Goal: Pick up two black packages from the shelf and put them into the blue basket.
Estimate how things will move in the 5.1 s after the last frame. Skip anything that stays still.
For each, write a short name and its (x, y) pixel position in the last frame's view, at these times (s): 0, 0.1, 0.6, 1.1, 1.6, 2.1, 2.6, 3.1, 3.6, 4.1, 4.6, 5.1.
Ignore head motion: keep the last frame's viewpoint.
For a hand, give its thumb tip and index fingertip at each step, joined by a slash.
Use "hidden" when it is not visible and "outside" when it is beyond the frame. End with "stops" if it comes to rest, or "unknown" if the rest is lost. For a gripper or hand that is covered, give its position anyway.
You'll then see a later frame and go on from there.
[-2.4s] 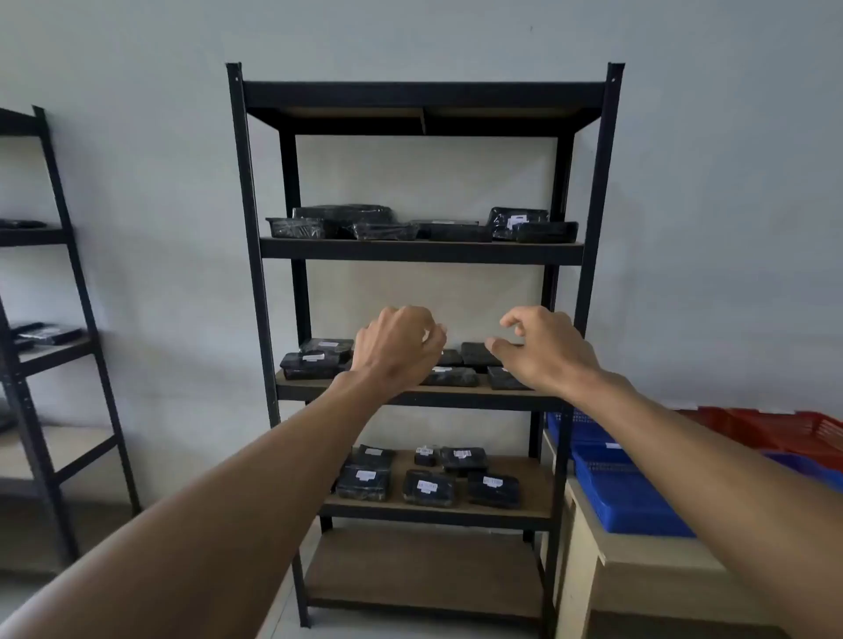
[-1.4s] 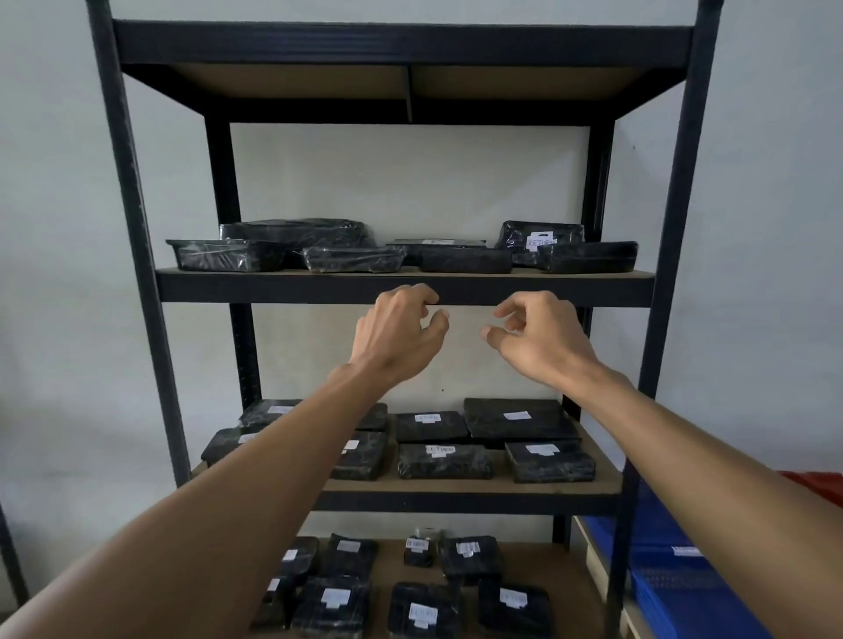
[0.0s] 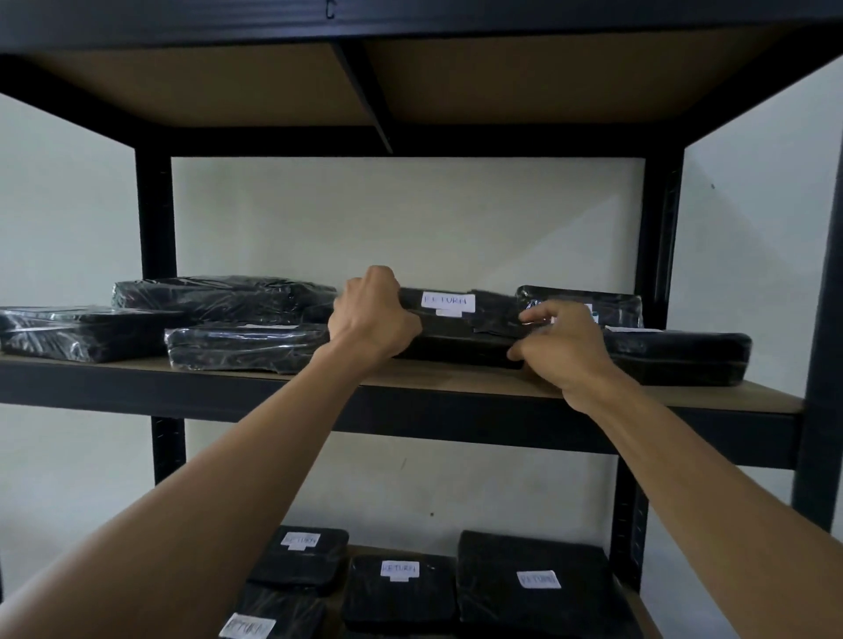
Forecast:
black package with folded flap: (458, 320) (461, 305) (473, 279) (490, 256) (482, 268) (456, 270) (454, 263) (477, 301) (577, 504) outside outside outside
small black rectangular package: (672, 357) (672, 357) (672, 357) (672, 357) (637, 353) (619, 349) (632, 331) (708, 384) outside outside outside outside
left hand: (411, 320)/(396, 297) (417, 317)/(396, 275) (454, 301)/(412, 237) (465, 259)/(420, 238) (458, 262)/(416, 248) (428, 262)/(389, 250) (423, 265)/(383, 240) (431, 313)/(385, 261) (505, 524)/(447, 422) outside outside outside
right hand: (506, 354)/(516, 321) (515, 343)/(525, 310) (527, 307)/(549, 285) (632, 275)/(624, 270) (653, 323)/(690, 341) (635, 347)/(668, 333) (670, 327)/(692, 308) (756, 379)/(805, 350) outside outside outside outside

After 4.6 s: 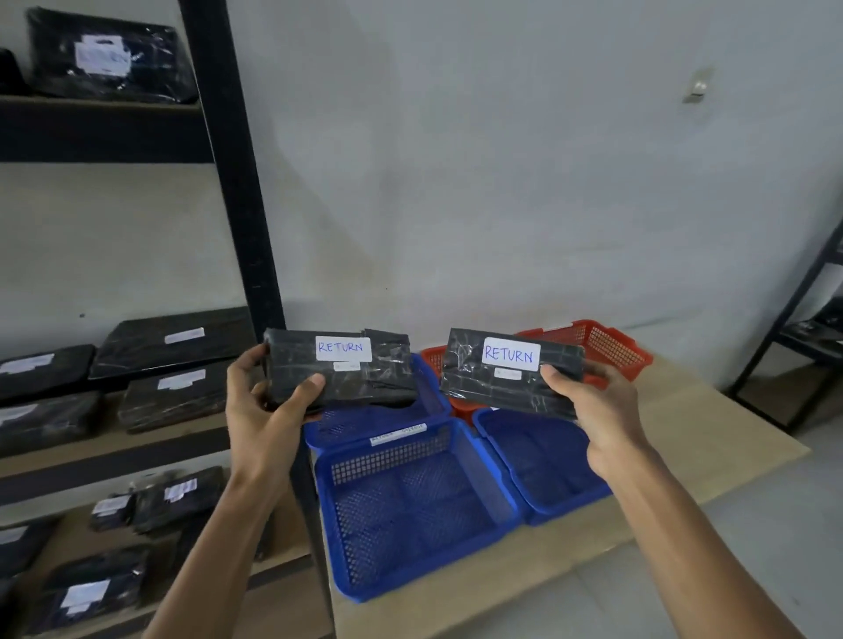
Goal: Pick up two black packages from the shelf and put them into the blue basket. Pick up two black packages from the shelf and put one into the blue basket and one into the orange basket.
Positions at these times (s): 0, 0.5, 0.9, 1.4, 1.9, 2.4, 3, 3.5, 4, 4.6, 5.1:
black package with folded flap: (340, 368) (365, 356) (355, 391) (354, 400) (349, 397) stops
small black rectangular package: (512, 373) (459, 331) (436, 340) (417, 364) (422, 367) (420, 365) (367, 407) (352, 419) (355, 408) (351, 418) (351, 418)
left hand: (316, 380)/(273, 346) (358, 351)/(328, 334) (349, 379)/(323, 386) (342, 391)/(329, 399) (344, 395)/(323, 397) (373, 397)/(364, 383) (316, 405)/(310, 412) (318, 405)/(312, 409) (336, 390)/(323, 386) (375, 299)/(364, 276) (313, 232)/(294, 185)
right hand: (541, 367)/(564, 358) (479, 332)/(493, 330) (451, 338)/(463, 338) (430, 358)/(438, 359) (435, 359)/(443, 359) (434, 360)/(443, 358) (376, 397)/(392, 396) (361, 409)/(375, 414) (377, 391)/(391, 389) (410, 311)/(413, 305) (367, 231)/(368, 211)

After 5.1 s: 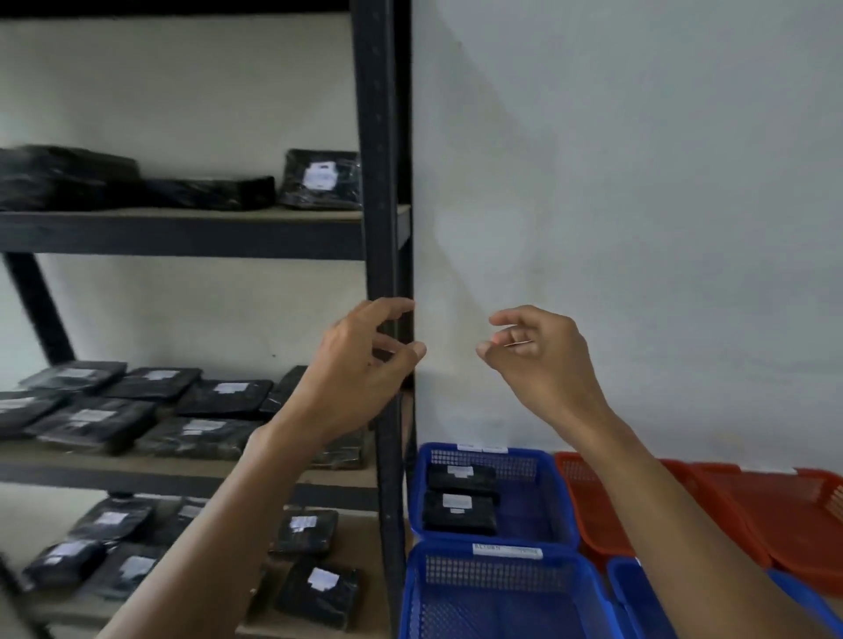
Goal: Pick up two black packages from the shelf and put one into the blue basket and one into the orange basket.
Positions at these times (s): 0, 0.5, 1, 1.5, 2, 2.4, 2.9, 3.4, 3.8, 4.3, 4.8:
left hand: (422, 340)/(416, 295) (92, 326)/(96, 285) outside outside outside outside outside outside outside outside outside
right hand: (480, 341)/(487, 319) (234, 314)/(245, 283) outside (12, 189)/(37, 173) (37, 154)/(67, 181) (36, 173)/(62, 164) (29, 152)/(60, 148) (11, 151)/(42, 150) (7, 152)/(41, 150) stops

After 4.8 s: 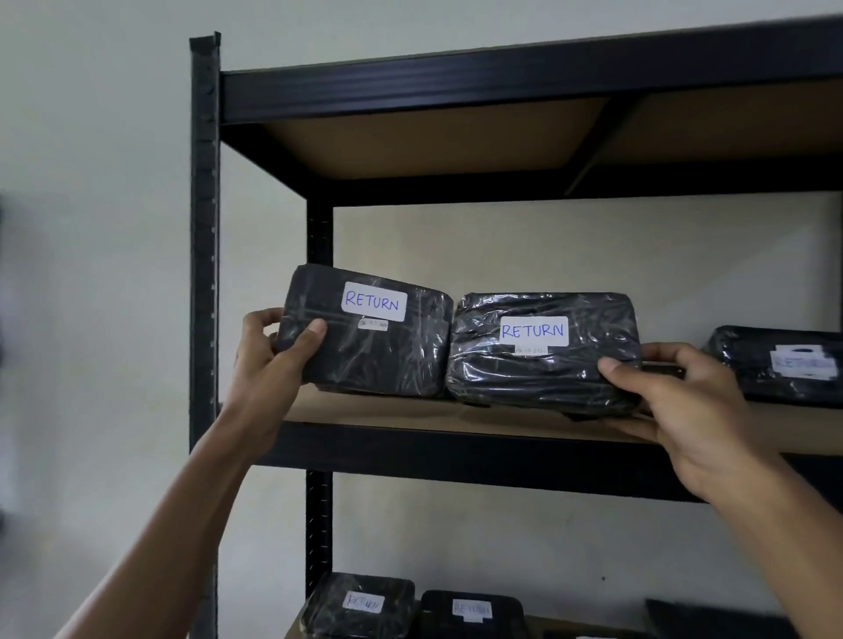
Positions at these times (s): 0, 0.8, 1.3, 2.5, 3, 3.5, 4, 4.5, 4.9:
glossy black wrapped package: (544, 350) outside hidden outside outside outside outside stops
black package with rounded corners: (366, 331) (750, 388) outside outside outside outside outside outside outside
left hand: (321, 320)/(293, 309) (671, 367)/(602, 350) outside outside outside outside outside outside outside
right hand: (596, 359)/(616, 346) outside unknown

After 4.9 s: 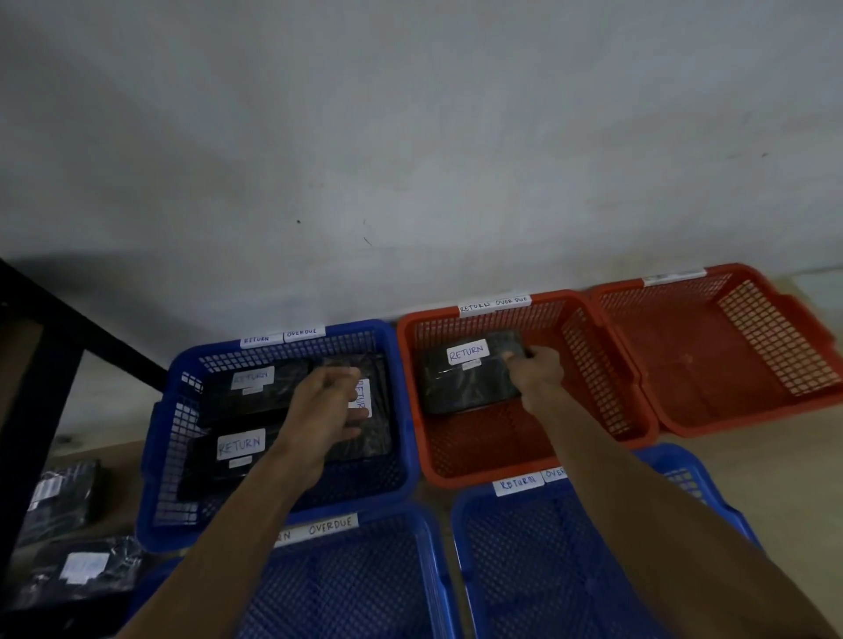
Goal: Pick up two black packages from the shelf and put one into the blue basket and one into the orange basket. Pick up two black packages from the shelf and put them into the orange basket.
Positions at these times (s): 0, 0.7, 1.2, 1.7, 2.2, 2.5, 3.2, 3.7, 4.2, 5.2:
black package with rounded corners: (472, 372) (461, 365) (457, 362) (469, 368) stops
left hand: (351, 367)/(358, 371) (366, 367)/(364, 366) (334, 403)/(323, 384) outside unknown
right hand: (507, 351)/(511, 353) (449, 401)/(472, 349) (427, 387)/(448, 332) (148, 522)/(163, 470) unknown

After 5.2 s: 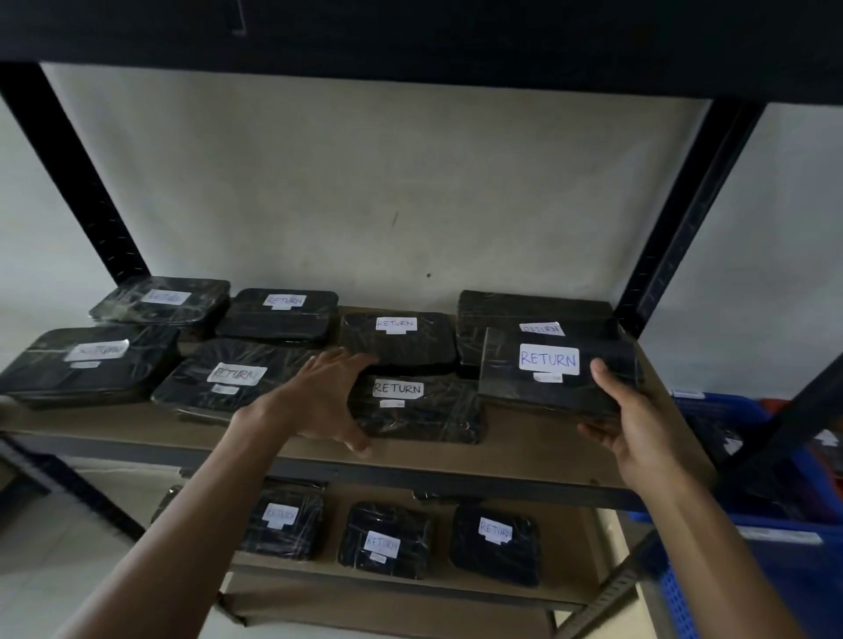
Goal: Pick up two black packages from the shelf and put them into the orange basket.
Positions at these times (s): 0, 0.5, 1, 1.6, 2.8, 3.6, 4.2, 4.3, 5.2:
flat black box package: (556, 372) (566, 384) (574, 382) (588, 408) outside outside outside outside outside
narrow glossy black package: (408, 407) (411, 410) (418, 360) (423, 341) outside outside outside outside outside
left hand: (369, 454)/(377, 348) (388, 440)/(388, 360) (400, 392)/(376, 324) (395, 377)/(370, 310) outside outside outside outside outside
right hand: (588, 359)/(587, 359) (598, 374)/(603, 375) (606, 376)/(609, 380) (629, 403)/(630, 411) outside outside outside outside outside

